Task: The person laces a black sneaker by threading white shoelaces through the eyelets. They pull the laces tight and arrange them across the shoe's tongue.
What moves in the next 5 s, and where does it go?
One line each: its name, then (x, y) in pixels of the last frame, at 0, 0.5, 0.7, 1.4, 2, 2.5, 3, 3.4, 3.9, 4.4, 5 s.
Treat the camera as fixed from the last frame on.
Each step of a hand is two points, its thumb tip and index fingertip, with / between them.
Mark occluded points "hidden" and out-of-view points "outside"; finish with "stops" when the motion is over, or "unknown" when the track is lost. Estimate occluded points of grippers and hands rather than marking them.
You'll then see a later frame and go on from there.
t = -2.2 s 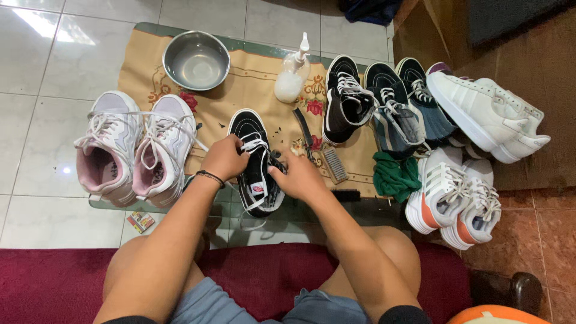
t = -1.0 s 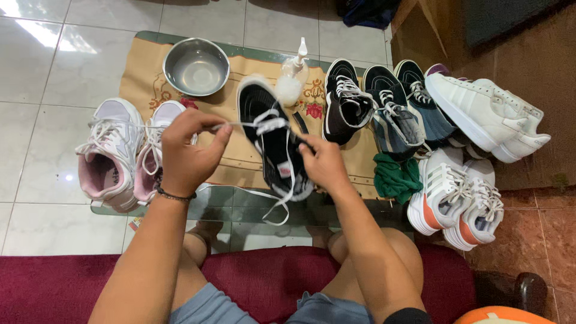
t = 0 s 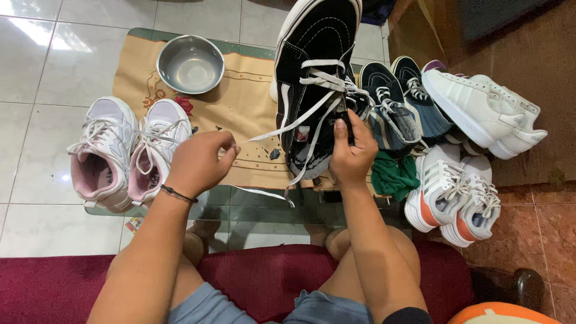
black high-top sneaker: (315, 86) (274, 107) (265, 119) (259, 122) (272, 112) (289, 101) (285, 111) (324, 96) (377, 80) (378, 82) (420, 79)
white shoelace: (320, 87) (279, 106) (267, 116) (264, 122) (278, 110) (293, 98) (284, 103) (324, 90) (368, 70) (372, 71) (416, 69)
left hand: (235, 154)/(233, 151) (270, 150)/(257, 142) (266, 146)/(255, 139) (256, 136)/(256, 139) (263, 140)/(261, 142) (244, 133)/(246, 130) (218, 140)/(215, 139) (213, 163)/(218, 173) (97, 91)/(113, 102) (147, 114)/(150, 111) (146, 154)/(150, 161)
right hand: (341, 123)/(346, 112) (311, 134)/(313, 123) (300, 139)/(298, 127) (298, 139)/(294, 128) (314, 135)/(314, 124) (326, 127)/(329, 116) (317, 130)/(319, 120) (361, 117)/(362, 106) (401, 110)/(406, 100) (401, 111)/(404, 100) (436, 112)/(441, 99)

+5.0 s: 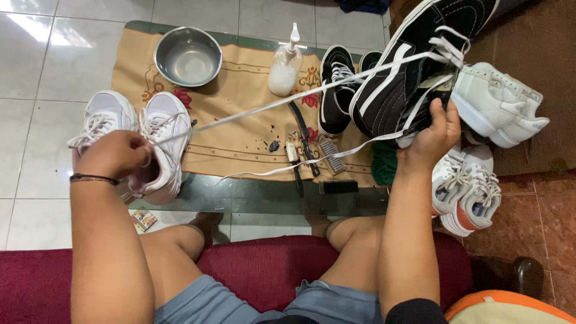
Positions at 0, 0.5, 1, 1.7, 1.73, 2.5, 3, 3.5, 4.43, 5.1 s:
black high-top sneaker: (418, 68) (397, 66) (456, 78) (262, 140) (261, 145) (264, 159) (270, 156) (272, 158) (273, 162) (269, 163)
white shoelace: (414, 59) (393, 56) (434, 65) (256, 127) (253, 131) (261, 145) (269, 141) (272, 143) (273, 146) (265, 146)
left hand: (145, 149)/(149, 155) (63, 105)/(67, 94) (101, 124)/(110, 122) (102, 106)/(107, 115) (122, 107)/(123, 113) (242, 144)/(240, 143) (258, 164)/(258, 158) (260, 160)/(259, 160) (262, 157)/(262, 157) (257, 159)/(256, 148)
right hand: (433, 102)/(439, 89) (415, 99)/(418, 85) (467, 107)/(477, 97) (288, 144)/(287, 135) (284, 148)/(282, 140) (253, 169)/(260, 159) (281, 171)/(273, 153) (284, 171)/(275, 150) (280, 169)/(272, 154) (270, 162)/(269, 155)

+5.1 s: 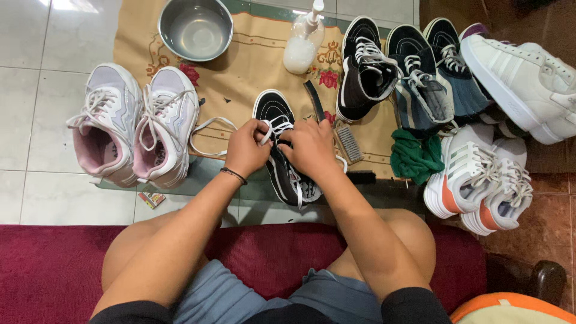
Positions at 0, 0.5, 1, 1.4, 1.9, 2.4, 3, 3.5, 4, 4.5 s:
black high-top sneaker: (282, 148) (282, 147) (282, 147) (286, 148) (289, 148) (290, 148) (287, 148) (291, 145) (294, 145) (286, 147)
white shoelace: (278, 129) (276, 127) (276, 126) (281, 128) (293, 127) (304, 133) (283, 127) (283, 128) (288, 126) (284, 131)
left hand: (269, 142)/(268, 130) (270, 140)/(269, 131) (281, 136)/(269, 127) (287, 153)/(268, 127) (284, 153)/(263, 125) (283, 147)/(264, 130) (265, 131)/(263, 131) (259, 133)/(260, 123) (257, 126)/(257, 126) (281, 153)/(266, 124)
right hand: (282, 147)/(282, 139) (279, 144)/(279, 137) (279, 139)/(287, 141) (292, 134)/(296, 136) (362, 94)/(359, 98) (543, 115)/(539, 112) (290, 144)/(290, 135) (299, 127)/(302, 134) (310, 132)/(311, 138) (297, 140)/(297, 148)

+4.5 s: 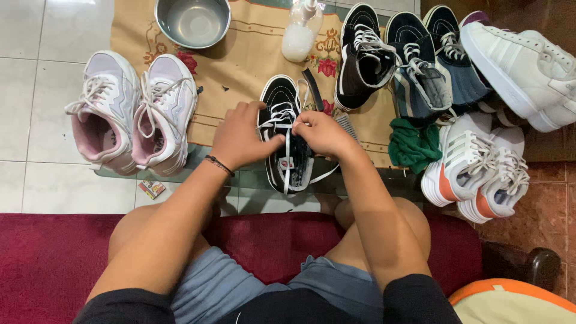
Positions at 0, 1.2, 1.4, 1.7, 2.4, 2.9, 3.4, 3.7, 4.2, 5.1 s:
black high-top sneaker: (284, 133) (286, 132) (287, 132) (287, 133) (287, 133) (287, 133) (284, 127) (284, 79) (290, 76) (290, 79)
white shoelace: (283, 118) (307, 118) (309, 117) (309, 117) (291, 119) (289, 119) (284, 111) (286, 76) stops
left hand: (279, 139)/(264, 111) (277, 144)/(273, 116) (277, 120)/(274, 122) (276, 119)/(276, 118) (279, 116)/(279, 118) (273, 119)/(275, 111) (269, 139)/(263, 141) (253, 112)/(257, 104) (252, 105)/(259, 99) (252, 106)/(260, 101)
right hand: (295, 126)/(295, 135) (502, 78)/(474, 94) (515, 88)/(481, 103) (557, 116)/(514, 110) (303, 121)/(310, 118) (303, 127)/(307, 121) (299, 129)/(300, 123) (298, 103)/(304, 88) (315, 90)/(312, 84) (305, 97)/(312, 101)

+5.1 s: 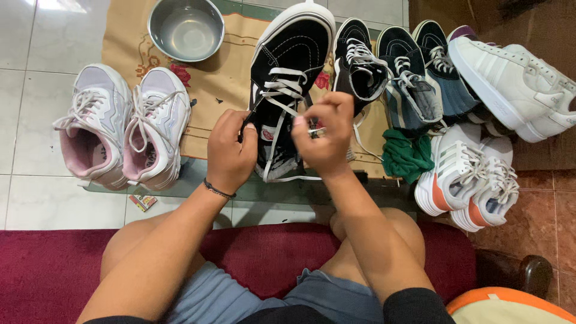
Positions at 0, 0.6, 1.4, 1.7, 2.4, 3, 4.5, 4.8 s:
black high-top sneaker: (284, 95) (284, 91) (270, 91) (279, 89) (265, 103) (267, 105) (274, 95) (263, 88)
white shoelace: (284, 92) (285, 89) (270, 89) (278, 89) (269, 101) (269, 101) (273, 96) (261, 92)
left hand: (246, 121)/(253, 116) (250, 125)/(256, 125) (238, 119)/(244, 119) (241, 118)/(246, 112) (247, 109)/(245, 104) (244, 105)/(245, 105) (238, 121)/(244, 107) (229, 115)/(234, 101)
right hand: (299, 112)/(306, 117) (276, 132)/(287, 135) (262, 146)/(273, 151) (274, 129)/(296, 122) (285, 133)/(285, 118) (284, 132)/(282, 118) (283, 125)/(288, 123) (278, 128)/(292, 138)

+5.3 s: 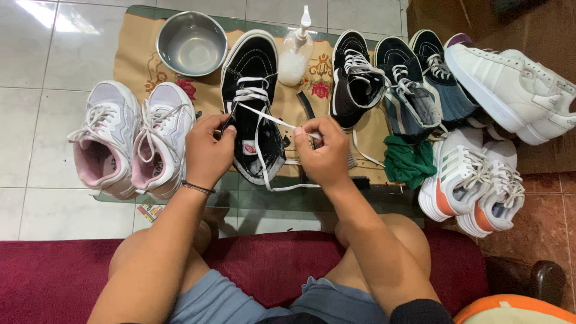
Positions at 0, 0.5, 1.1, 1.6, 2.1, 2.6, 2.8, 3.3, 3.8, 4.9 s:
black high-top sneaker: (252, 108) (272, 141) (267, 135) (268, 135) (265, 136) (265, 136) (265, 136) (265, 136) (267, 133) (265, 138)
white shoelace: (256, 103) (280, 128) (271, 130) (271, 132) (269, 132) (266, 130) (269, 130) (270, 135) (270, 135) (269, 128)
left hand: (233, 127)/(234, 117) (254, 145)/(256, 138) (258, 156)/(250, 153) (263, 162)/(253, 154) (255, 153)/(253, 157) (240, 133)/(243, 141) (231, 122)/(233, 129) (267, 170)/(263, 161) (264, 156)/(257, 149) (212, 125)/(204, 133)
right hand: (298, 127)/(304, 134) (323, 127)/(326, 142) (278, 151)/(295, 156) (269, 188)/(282, 190) (280, 179)/(281, 185) (263, 161)/(279, 182) (263, 153)/(284, 177) (236, 225)/(244, 208) (227, 247)/(245, 237) (314, 124)/(313, 141)

